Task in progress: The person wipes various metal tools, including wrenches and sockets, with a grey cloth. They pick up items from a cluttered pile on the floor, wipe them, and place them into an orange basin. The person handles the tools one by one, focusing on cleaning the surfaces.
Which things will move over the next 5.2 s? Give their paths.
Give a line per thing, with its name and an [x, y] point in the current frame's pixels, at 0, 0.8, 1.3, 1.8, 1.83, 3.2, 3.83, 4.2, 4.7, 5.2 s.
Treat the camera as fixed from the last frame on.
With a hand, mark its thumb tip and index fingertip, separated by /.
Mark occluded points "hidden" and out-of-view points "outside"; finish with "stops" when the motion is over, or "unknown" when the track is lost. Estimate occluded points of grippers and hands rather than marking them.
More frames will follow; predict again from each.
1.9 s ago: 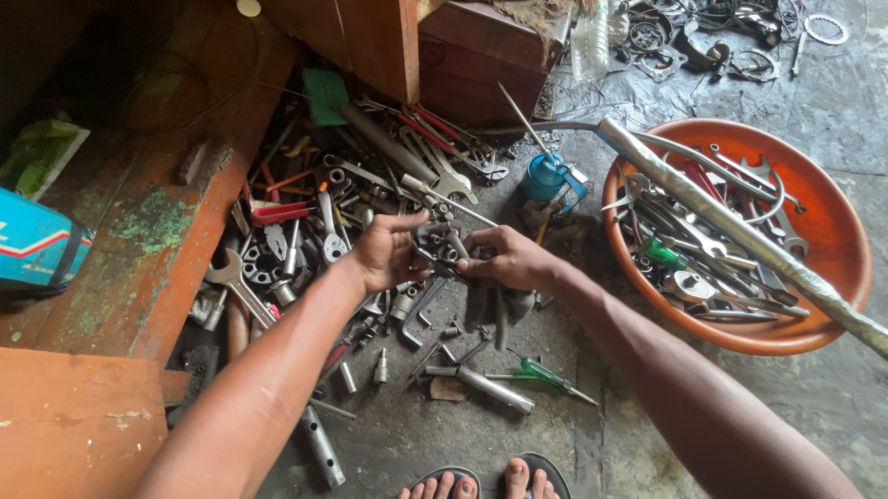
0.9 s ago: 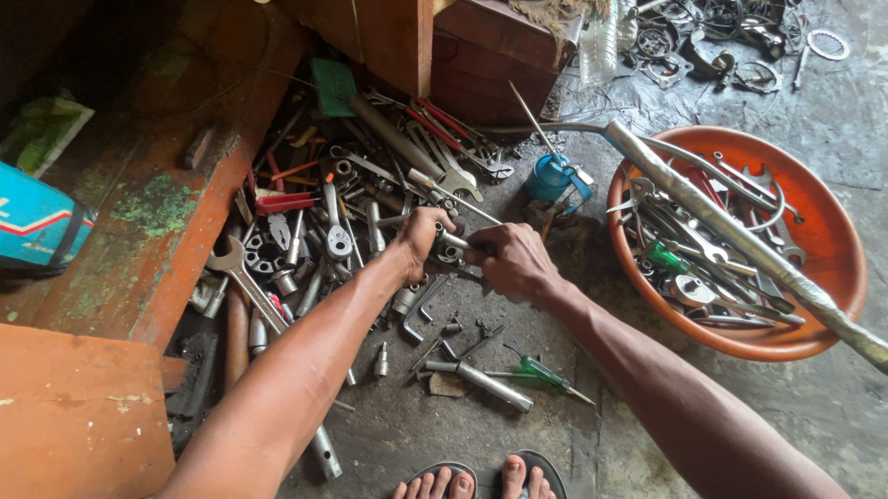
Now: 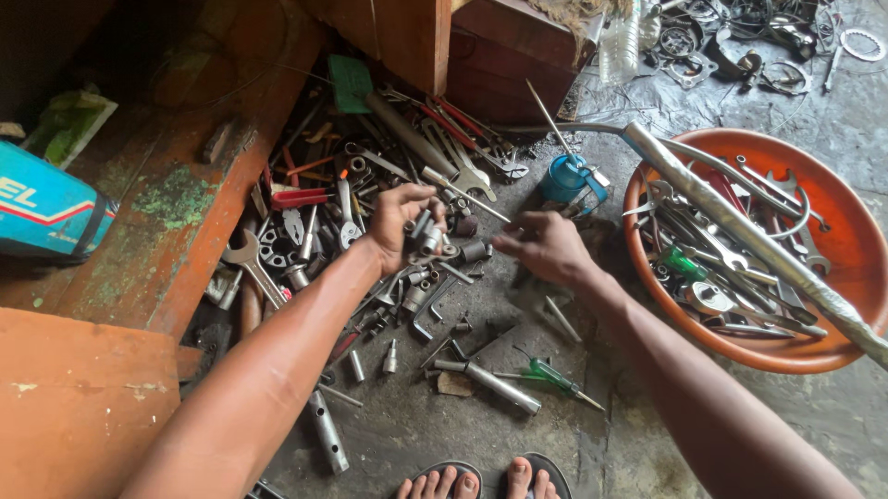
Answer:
grey cloth: [533, 270] [480, 251] [551, 284] [488, 268] [486, 269] [516, 300] [498, 283] [510, 268] [515, 280] [573, 279]
bunch of sockets and metal parts: [427, 234] [452, 235] [413, 238] [454, 242] [455, 242] [443, 240] [451, 258] [449, 247] [447, 248] [301, 166]
left hand: [428, 190]/[437, 208] [452, 213]/[452, 214] [420, 184]/[435, 221] [456, 198]/[466, 231] [458, 199]/[467, 232] [445, 204]/[443, 210] [463, 265]/[463, 258] [452, 233]/[454, 222] [444, 239]/[451, 229] [315, 180]/[310, 163]
right hand: [493, 244]/[505, 234] [459, 254]/[467, 235] [526, 263]/[528, 246] [466, 249]/[468, 243] [466, 249]/[468, 241] [475, 251]/[476, 245] [491, 259]/[480, 256] [502, 248]/[492, 242] [510, 256]/[497, 251] [564, 255]/[563, 248]

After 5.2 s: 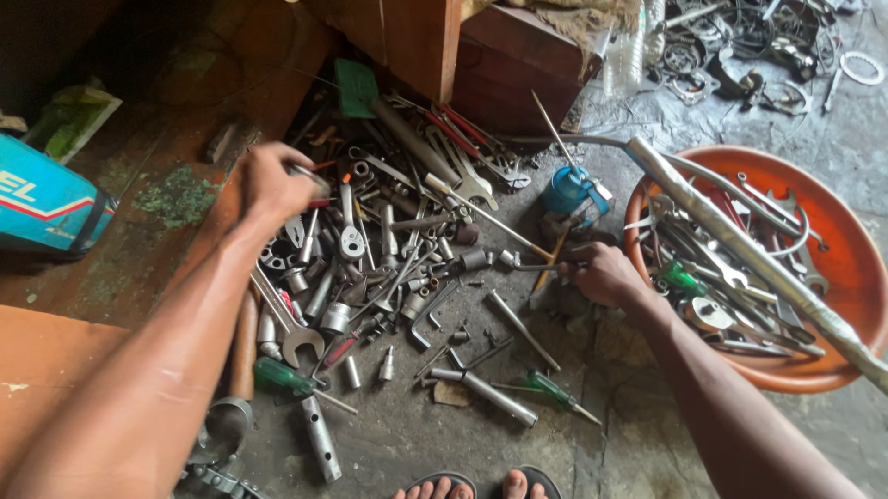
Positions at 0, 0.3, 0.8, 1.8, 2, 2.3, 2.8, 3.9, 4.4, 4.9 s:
grey cloth: [570, 291] [579, 296] [554, 282] [476, 257] [485, 247] [510, 268] [548, 280] [513, 240] [492, 246] [507, 227]
bunch of sockets and metal parts: [301, 173] [252, 180] [163, 191] stops
short dark metal rod: hidden hidden hidden [461, 212] [469, 203] [468, 205] [384, 221] hidden hidden hidden
left hand: [313, 185]/[308, 169] [207, 191]/[196, 166] [426, 208]/[408, 221] [460, 222]/[458, 240] [448, 204]/[454, 216] [442, 192]/[442, 208] [369, 197]/[369, 197] [511, 223]/[517, 259] [453, 250]/[470, 241] [496, 257]/[494, 265]
right hand: [562, 267]/[561, 260] [569, 274]/[574, 267] [516, 244]/[518, 237] [470, 248]/[486, 238] [485, 221]/[492, 219] [475, 221]/[502, 230] [544, 226]/[541, 231] [539, 195]/[524, 187] [519, 213]/[508, 220] [547, 189]/[531, 184]

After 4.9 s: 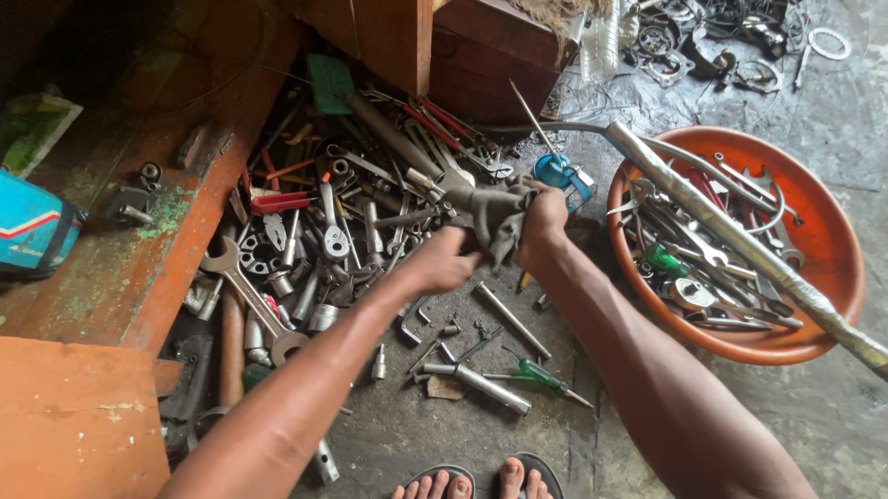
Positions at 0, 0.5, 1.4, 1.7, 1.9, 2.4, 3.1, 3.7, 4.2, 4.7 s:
grey cloth: [493, 222] [518, 276] [532, 243] [526, 242] [525, 251] [540, 262] [485, 242] [499, 262] [468, 272] [454, 247]
long steel tube wrench: [513, 319] [513, 319] [513, 319] [513, 319] [513, 319] [523, 315] [475, 171] [445, 184] [434, 181] [435, 215]
left hand: [482, 252]/[481, 260] [514, 230]/[483, 255] [462, 218]/[455, 215] [431, 265]/[441, 258] [459, 288]/[474, 282] [477, 277]/[491, 272] [467, 153]/[459, 177] [408, 140]/[404, 170] [438, 255]/[459, 243] [422, 171]/[422, 185]
right hand: [530, 182]/[515, 178] [505, 240]/[510, 248] [538, 215]/[533, 215] [531, 232]/[536, 213] [532, 244]/[536, 228] [561, 233]/[556, 246] [466, 189]/[475, 187] [480, 220]/[498, 219] [459, 224]/[470, 228] [446, 242]/[458, 227]

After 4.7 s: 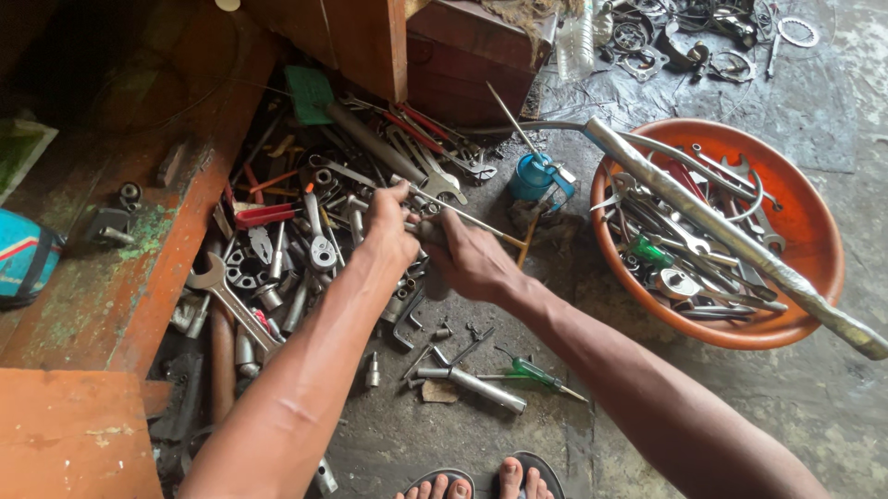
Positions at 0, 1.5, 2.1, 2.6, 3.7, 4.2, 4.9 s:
grey cloth: [438, 252] [502, 244] [461, 257] [456, 249] [508, 296] [499, 289] [510, 262]
long steel tube wrench: [419, 222] [383, 194] [436, 254] hidden hidden hidden hidden
left hand: [405, 178]/[405, 192] [422, 215]/[409, 216] [427, 253]/[415, 265] [436, 276]/[449, 269] [531, 185]/[515, 192] [537, 179]/[528, 193] [417, 265]/[410, 261]
right hand: [430, 248]/[442, 232] [506, 192]/[500, 206] [453, 223]/[460, 229] [458, 234]/[453, 213] [511, 254]/[518, 247] [491, 245]/[506, 232] [535, 232]/[539, 222]

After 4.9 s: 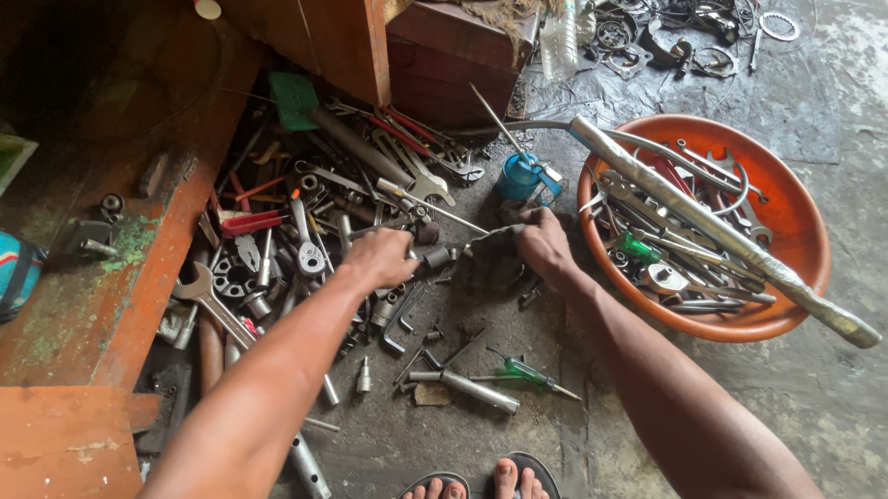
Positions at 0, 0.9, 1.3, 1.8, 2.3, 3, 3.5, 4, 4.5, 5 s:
grey cloth: [497, 259] [514, 284] [456, 254] [466, 222] [460, 255] [454, 260] [438, 256] [449, 272] [447, 251] [443, 261]
handful of dark steel sockets: [436, 258] [440, 269] [410, 254] [420, 230] [419, 230] [435, 240] hidden hidden hidden hidden
left hand: [404, 266]/[397, 262] [445, 275]/[420, 273] [403, 252]/[402, 265] [412, 228]/[411, 244] [410, 226]/[412, 240] [447, 253]/[441, 254] [400, 235]/[408, 254] [435, 230]/[462, 261] [417, 213]/[451, 228] [401, 199]/[434, 240]
right hand: [520, 229]/[524, 219] [518, 251]/[526, 258] [499, 224]/[489, 226] [506, 218]/[508, 218] [505, 199]/[482, 182] [461, 217]/[433, 232] [438, 217]/[424, 234] [454, 231]/[438, 226] [452, 242]/[445, 226] [457, 252]/[445, 250]

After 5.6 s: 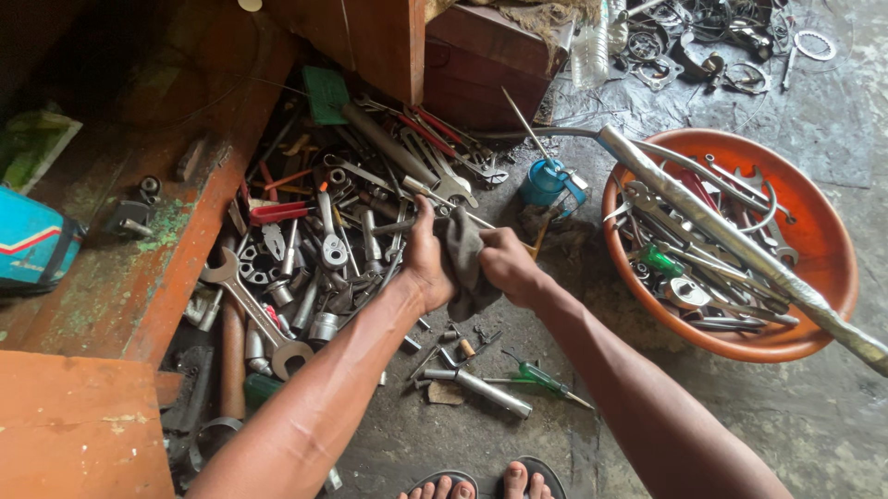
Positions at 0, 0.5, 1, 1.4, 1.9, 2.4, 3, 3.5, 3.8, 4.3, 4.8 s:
grey cloth: [468, 263] [483, 249] [485, 227] [485, 228] [437, 242] [511, 255] [474, 235] [466, 241] [450, 236] [485, 289] [466, 306]
handful of dark steel sockets: hidden hidden [420, 247] [451, 255] [446, 246] [441, 238] hidden hidden hidden hidden hidden
left hand: [413, 192]/[468, 228] [469, 220]/[472, 233] [414, 232]/[429, 234] [452, 230]/[469, 247] [461, 218]/[474, 260] [442, 214]/[449, 236] [451, 275]/[457, 273] [471, 284]/[466, 279] [468, 288]/[462, 279] [477, 268]/[476, 272] [525, 223]/[516, 230]
right hand: [477, 258]/[456, 247] [500, 232]/[483, 220] [519, 196]/[493, 193] [504, 192]/[482, 189] [438, 247]/[432, 194] [532, 203]/[528, 201] [485, 204]/[468, 210] [466, 217]/[455, 180] [464, 237]/[450, 218] [509, 232]/[492, 242] [490, 245]/[481, 240]

